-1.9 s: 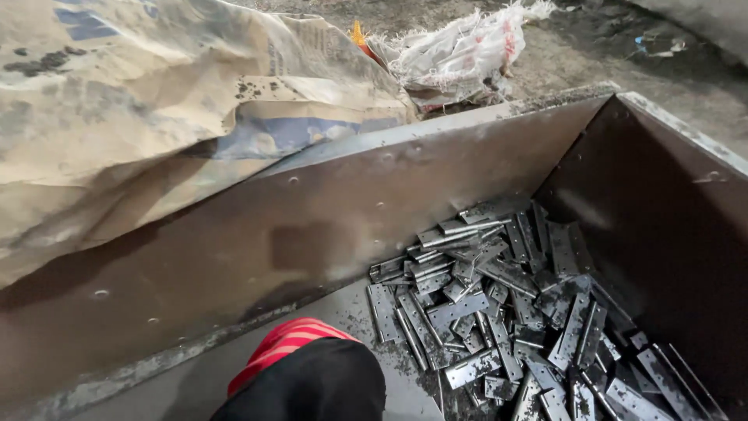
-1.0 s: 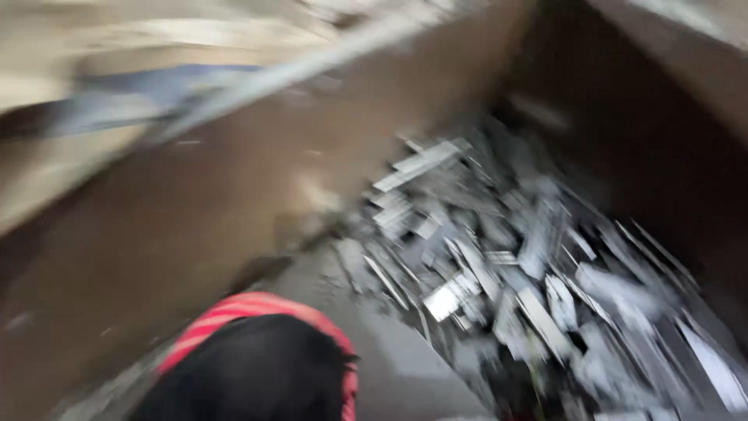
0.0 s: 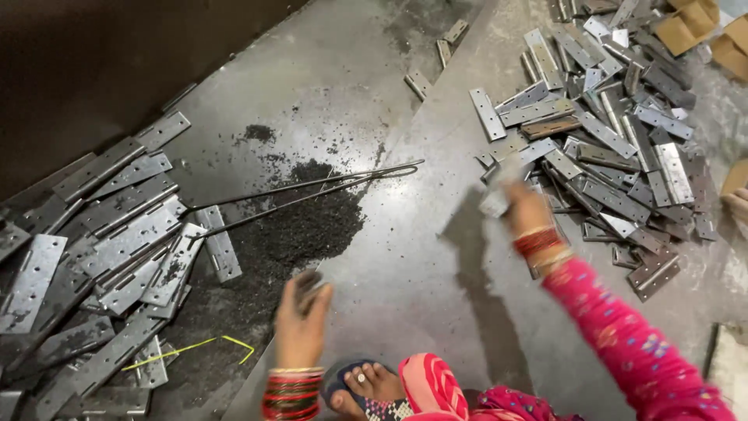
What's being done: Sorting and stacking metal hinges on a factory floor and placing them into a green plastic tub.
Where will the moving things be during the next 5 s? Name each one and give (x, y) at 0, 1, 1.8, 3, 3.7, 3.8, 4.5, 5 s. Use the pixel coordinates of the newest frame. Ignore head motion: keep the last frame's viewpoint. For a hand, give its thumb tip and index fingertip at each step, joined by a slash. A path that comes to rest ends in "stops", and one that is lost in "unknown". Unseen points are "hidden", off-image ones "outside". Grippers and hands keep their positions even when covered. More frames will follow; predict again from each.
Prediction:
long bent metal wire rods: (310, 194) (335, 188) (380, 138) stops
stack of steel hinges: hidden hidden hidden (195, 246) (201, 260) (198, 263) (218, 249) (324, 301)
left hand: (329, 290)/(317, 274) (258, 291)/(237, 277) (226, 279)/(173, 210) (242, 271)/(213, 295) (223, 257)/(222, 259) (222, 260)/(218, 260) (223, 293)/(196, 278) (318, 344)/(296, 294)
right hand: (500, 196)/(493, 196) (388, 174)/(386, 161) (265, 182)/(263, 141) (166, 217)/(173, 188) (203, 268)/(222, 230) (194, 276)/(203, 242) (249, 267)/(240, 247) (339, 348)/(305, 291)

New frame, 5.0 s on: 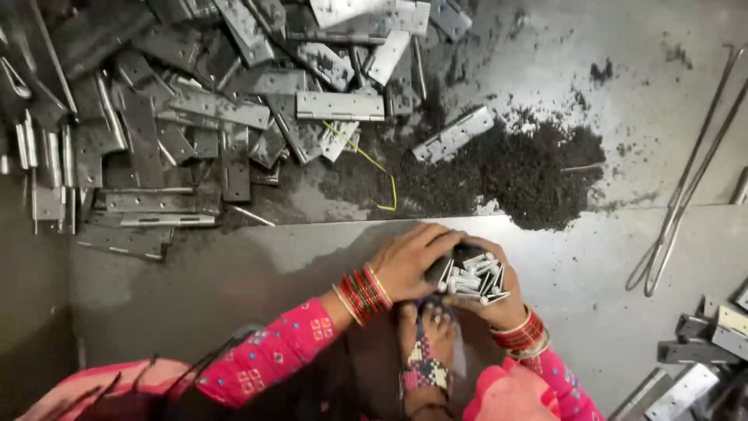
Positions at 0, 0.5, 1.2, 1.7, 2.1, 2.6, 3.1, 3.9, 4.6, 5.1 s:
stack of steel hinges: (472, 276) (556, 325) (574, 308) (542, 319) (635, 364) (558, 318) (564, 365) (527, 306) outside hidden
left hand: (433, 299)/(460, 251) (488, 308)/(529, 268) (542, 323)/(568, 276) (527, 336)/(545, 291) (575, 347)/(621, 299) (539, 322)/(568, 289) (567, 367)/(609, 332) (562, 358)/(564, 326) (472, 304)/(480, 272) (473, 236)/(470, 208)
right hand: (445, 317)/(462, 252) (491, 322)/(541, 271) (532, 316)/(566, 285) (519, 338)/(559, 299) (583, 332)/(632, 307) (541, 322)/(580, 296) (547, 375)/(611, 338) (554, 344)/(531, 314) outside (675, 317)/(713, 313)

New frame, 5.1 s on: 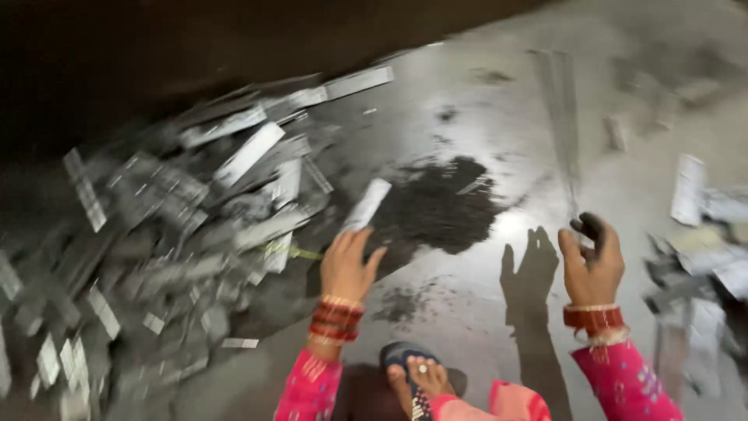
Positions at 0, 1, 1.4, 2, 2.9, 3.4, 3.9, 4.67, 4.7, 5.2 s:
single steel hinge: (367, 206) (341, 215) (292, 265) hidden hidden hidden hidden hidden hidden hidden
stack of steel hinges: hidden hidden hidden (263, 243) (237, 231) (253, 232) (277, 265) (292, 355) (292, 352) (301, 321)
left hand: (380, 249)/(366, 230) (346, 225)/(344, 214) (287, 249)/(286, 241) (246, 247)/(250, 240) (247, 226)/(224, 252) (260, 236)/(248, 238) (283, 274)/(265, 256) (315, 375)/(266, 321) (318, 369)/(271, 319) (314, 344)/(279, 315)
right hand: (562, 230)/(585, 212) (426, 265)/(425, 253) (388, 259)/(389, 244) (167, 173)/(161, 115) (237, 198)/(257, 199) (258, 216)/(271, 211) (281, 252)/(292, 223) (307, 385)/(280, 303) (308, 382)/(279, 304) (304, 339)/(297, 301)

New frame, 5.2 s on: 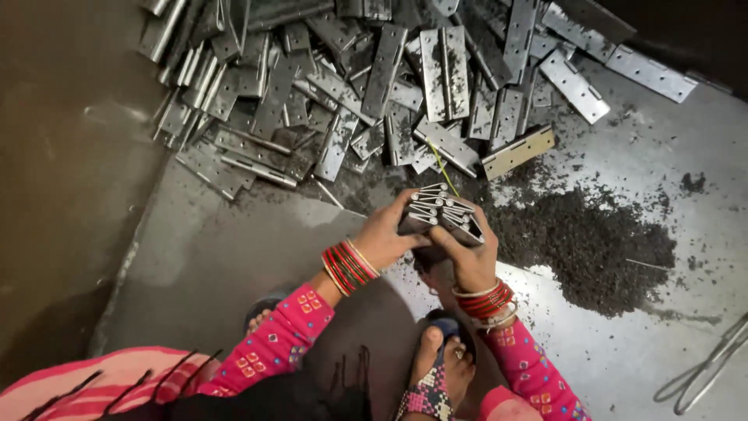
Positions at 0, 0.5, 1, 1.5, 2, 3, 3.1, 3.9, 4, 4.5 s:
stack of steel hinges: (442, 218) (422, 283) (420, 245) (399, 328) (419, 312) (406, 331) (405, 329) (420, 284) (430, 268) (505, 328)
left hand: (434, 244)/(428, 192) (414, 311)/(415, 229) (407, 275)/(396, 225) (387, 325)/(401, 259) (396, 315)/(398, 267) (402, 337)/(421, 292) (393, 326)/(412, 282) (416, 302)/(427, 254) (437, 301)/(434, 255) (541, 393)/(538, 327)
right hand: (434, 234)/(452, 198) (416, 326)/(446, 246) (412, 274)/(429, 240) (390, 340)/(401, 274) (395, 320)/(416, 270) (405, 347)/(418, 296) (398, 347)/(414, 289) (404, 309)/(429, 258) (418, 299)/(436, 260) (582, 347)/(538, 304)

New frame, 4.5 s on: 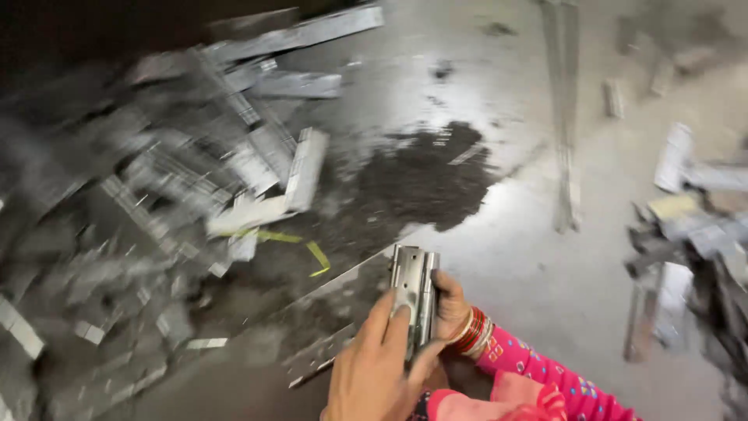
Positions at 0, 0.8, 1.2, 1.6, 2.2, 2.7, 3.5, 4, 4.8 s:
stack of steel hinges: (414, 292) outside hidden hidden hidden hidden hidden hidden hidden
folded steel hinge: (318, 355) (324, 341) (338, 329) (304, 331) (311, 267) (283, 159) (205, 81) hidden hidden
stack of steel hinges: hidden hidden hidden hidden hidden hidden (190, 158) (193, 153) (214, 181)
left hand: (430, 351)/(392, 304) (315, 370)/(315, 330) (324, 343)/(326, 318) (300, 350)/(291, 343) (237, 279)/(225, 273) (171, 203)/(125, 215) (182, 179)/(176, 183) (196, 175)/(199, 184) (232, 193)/(222, 200)
right hand: (441, 275)/(396, 272) (390, 357)/(395, 349) (517, 236)/(557, 201) (410, 253)/(414, 225) (306, 295)/(308, 269) (265, 188)/(289, 161) (211, 121)/(246, 102) (201, 142)/(235, 120) (216, 174)/(244, 159)

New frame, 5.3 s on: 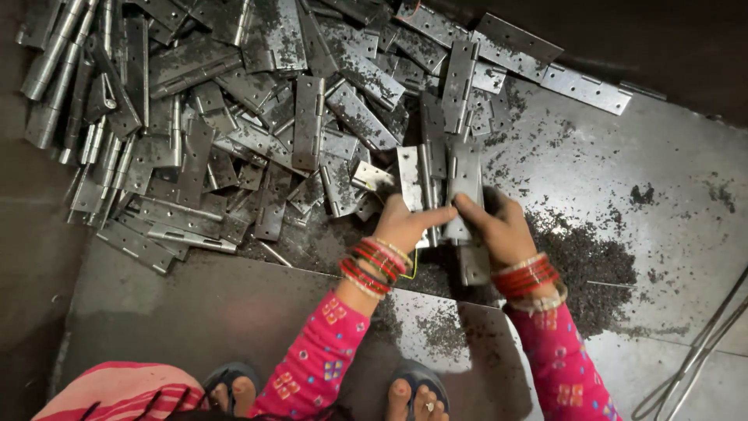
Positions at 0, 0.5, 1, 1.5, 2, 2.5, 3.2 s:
stack of steel hinges: (442, 193) (466, 217) (516, 139) (483, 115) (486, 130) (497, 141) (337, 339)
left hand: (451, 212)/(437, 199) (471, 247)/(458, 238) (512, 173)/(488, 153) (492, 141)/(447, 106) (487, 157)/(451, 120) (500, 175)/(456, 130) (347, 351)/(285, 284)
right hand: (461, 200)/(463, 191) (486, 233)/(480, 225) (516, 162)/(520, 155) (506, 122)/(512, 134) (510, 127)/(508, 144) (518, 132)/(514, 139) (330, 374)/(370, 264)

